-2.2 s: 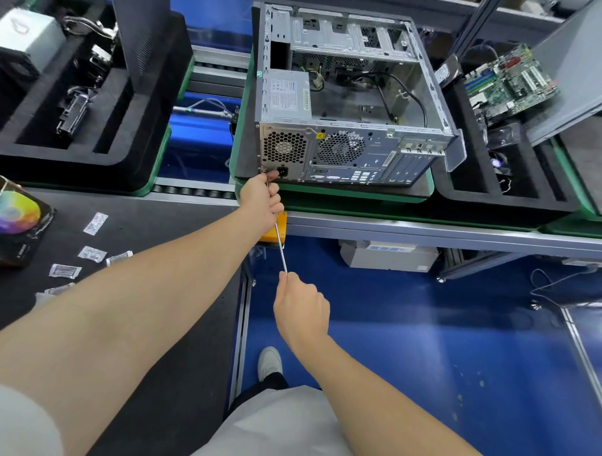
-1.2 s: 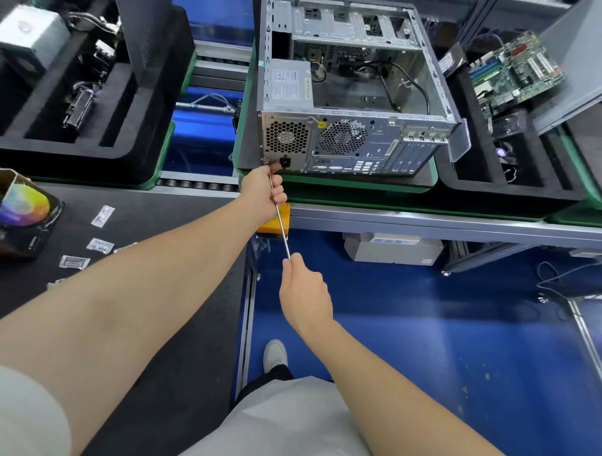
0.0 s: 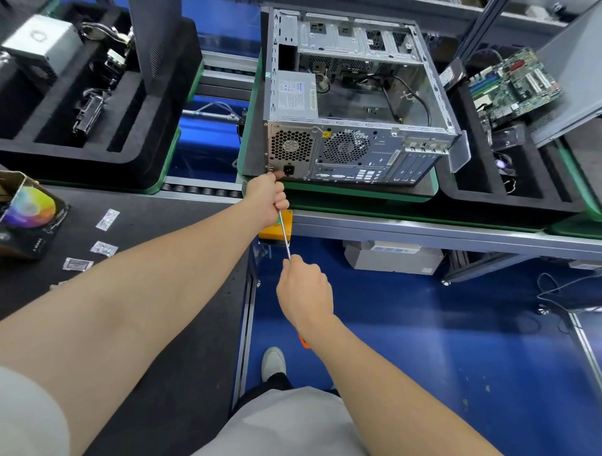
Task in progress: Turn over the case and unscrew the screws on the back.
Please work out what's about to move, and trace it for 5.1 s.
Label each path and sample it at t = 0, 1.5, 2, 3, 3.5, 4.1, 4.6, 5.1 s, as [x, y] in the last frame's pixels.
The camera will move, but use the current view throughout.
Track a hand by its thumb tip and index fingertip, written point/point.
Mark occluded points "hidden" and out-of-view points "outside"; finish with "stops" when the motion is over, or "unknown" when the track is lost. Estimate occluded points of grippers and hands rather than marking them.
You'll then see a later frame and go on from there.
long screwdriver with orange and black handle: [290, 258] [290, 269] [281, 267] [283, 268] [288, 268] [285, 265] [278, 264] [283, 265]
right hand: [291, 261]/[295, 272] [283, 252]/[266, 268] [270, 268]/[270, 293] [260, 284]/[282, 303] [285, 283]/[288, 302] [270, 269]/[276, 293] [276, 267]/[271, 294] [284, 270]/[274, 299]

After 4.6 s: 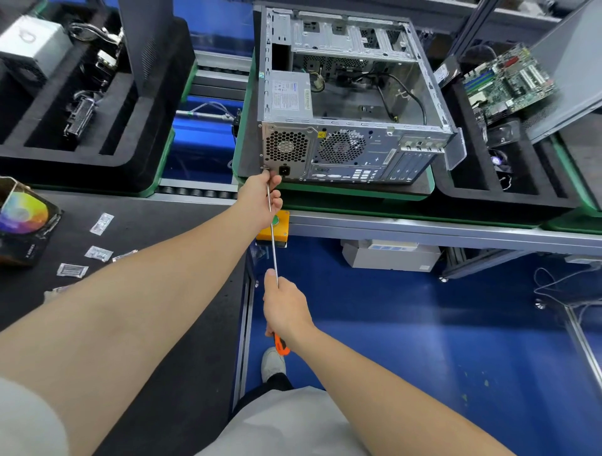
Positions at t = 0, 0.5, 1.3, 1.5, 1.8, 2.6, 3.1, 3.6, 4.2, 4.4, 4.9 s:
long screwdriver with orange and black handle: [276, 266] [281, 266] [286, 266] [288, 265] [287, 265] [286, 264] [285, 264] [282, 265] [278, 265] [279, 266] [269, 267]
right hand: [273, 269]/[268, 296] [281, 272]/[272, 302] [288, 270]/[283, 302] [290, 269]/[285, 303] [290, 270]/[284, 304] [290, 270]/[280, 302] [288, 271]/[278, 303] [283, 270]/[272, 304] [280, 275]/[267, 304] [277, 270]/[264, 301] [267, 285]/[257, 300]

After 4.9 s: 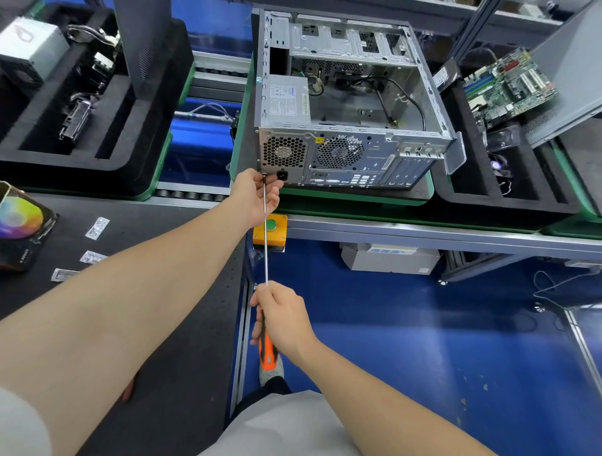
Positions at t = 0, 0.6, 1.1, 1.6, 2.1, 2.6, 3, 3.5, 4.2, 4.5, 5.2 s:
long screwdriver with orange and black handle: [266, 274] [270, 272] [267, 273] [275, 276] [306, 259] [441, 209] [490, 178] [490, 167] [489, 131] [416, 129] [302, 245]
left hand: [263, 180]/[278, 179] [263, 182]/[277, 180] [264, 182]/[278, 179] [267, 182]/[277, 184] [306, 189]/[316, 194] [425, 207]/[427, 216] [472, 188]/[474, 192] [457, 180]/[452, 182] [500, 83]/[511, 91] [419, 43]/[429, 59] [258, 174]/[271, 173]
right hand: [264, 292]/[254, 307] [265, 286]/[248, 297] [262, 284]/[254, 290] [273, 288]/[265, 293] [301, 279]/[293, 279] [429, 223]/[418, 223] [488, 187]/[475, 198] [491, 175]/[480, 184] [484, 147]/[472, 168] [419, 140]/[403, 179] [304, 243]/[311, 276]

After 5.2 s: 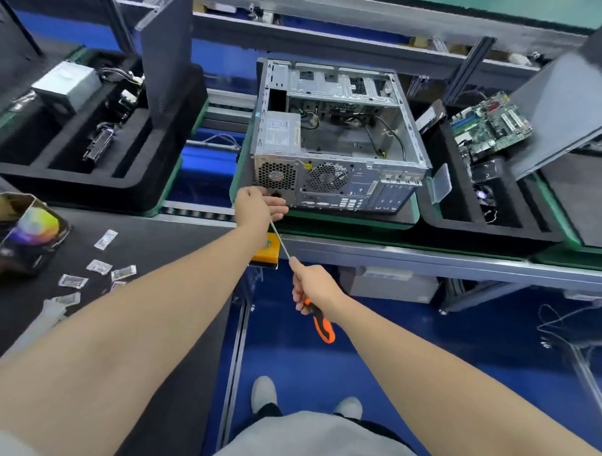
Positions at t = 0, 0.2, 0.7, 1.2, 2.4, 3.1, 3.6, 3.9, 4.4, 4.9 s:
long screwdriver with orange and black handle: [291, 260] [301, 288] [299, 291] [293, 290] [288, 291] [297, 287] [293, 291] [300, 287] [294, 290] [302, 286]
left hand: [252, 194]/[265, 194] [285, 220]/[293, 219] [295, 218]/[292, 211] [291, 220]/[300, 218] stops
right hand: [292, 259]/[296, 289] [302, 281]/[293, 307] [296, 286]/[286, 291] [291, 275]/[281, 288] [290, 274]/[270, 297] [297, 279]/[279, 301] [288, 277]/[274, 293] [300, 279]/[286, 293] [291, 274]/[278, 282] [301, 279]/[291, 288]

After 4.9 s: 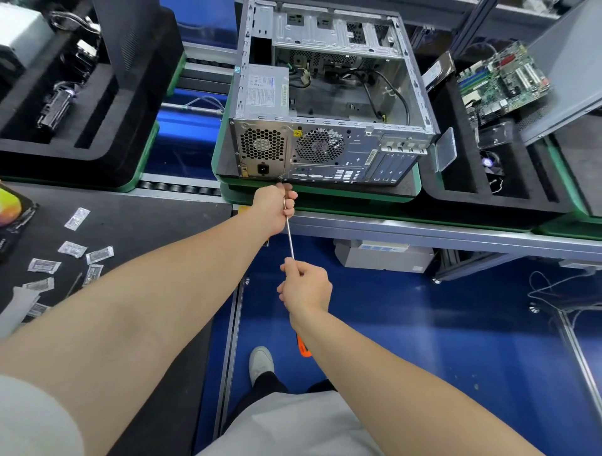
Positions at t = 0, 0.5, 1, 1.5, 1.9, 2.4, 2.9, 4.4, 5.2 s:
long screwdriver with orange and black handle: [293, 265] [289, 270] [296, 263] [279, 270] [281, 271] [299, 268] [291, 265] [292, 269] [297, 270]
right hand: [293, 258]/[282, 268] [286, 259]/[273, 270] [296, 263]/[285, 266] [270, 300]/[255, 279] [254, 306]/[265, 301] [295, 245]/[283, 267] [286, 255]/[276, 276] [285, 250]/[274, 261] [291, 253]/[278, 266]

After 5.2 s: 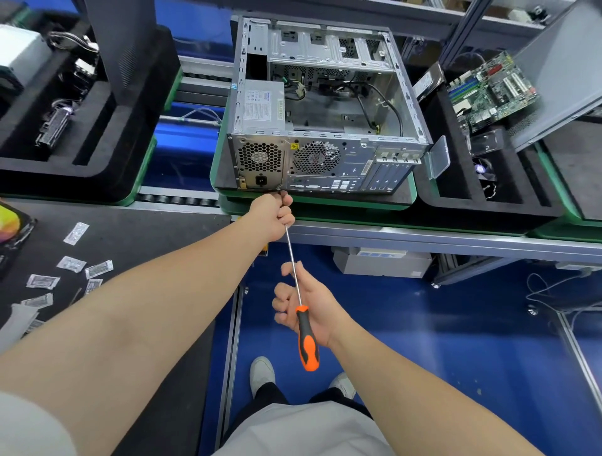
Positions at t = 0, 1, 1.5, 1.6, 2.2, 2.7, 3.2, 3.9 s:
long screwdriver with orange and black handle: [296, 280] [285, 281] [294, 276] [298, 273] [293, 279] [290, 281] [293, 283] [408, 228]
left hand: [278, 200]/[287, 197] [278, 200]/[288, 198] [277, 201]/[291, 196] [277, 201]/[291, 197] [279, 198]/[291, 195] [278, 201]/[290, 197] [280, 194]/[288, 199] [407, 209]/[414, 220]
right hand: [290, 263]/[278, 277] [284, 261]/[268, 278] [295, 269]/[281, 275] [299, 271]/[294, 274] [287, 259]/[274, 266] [290, 267]/[275, 275] [294, 273]/[281, 282] [410, 224]/[388, 227]

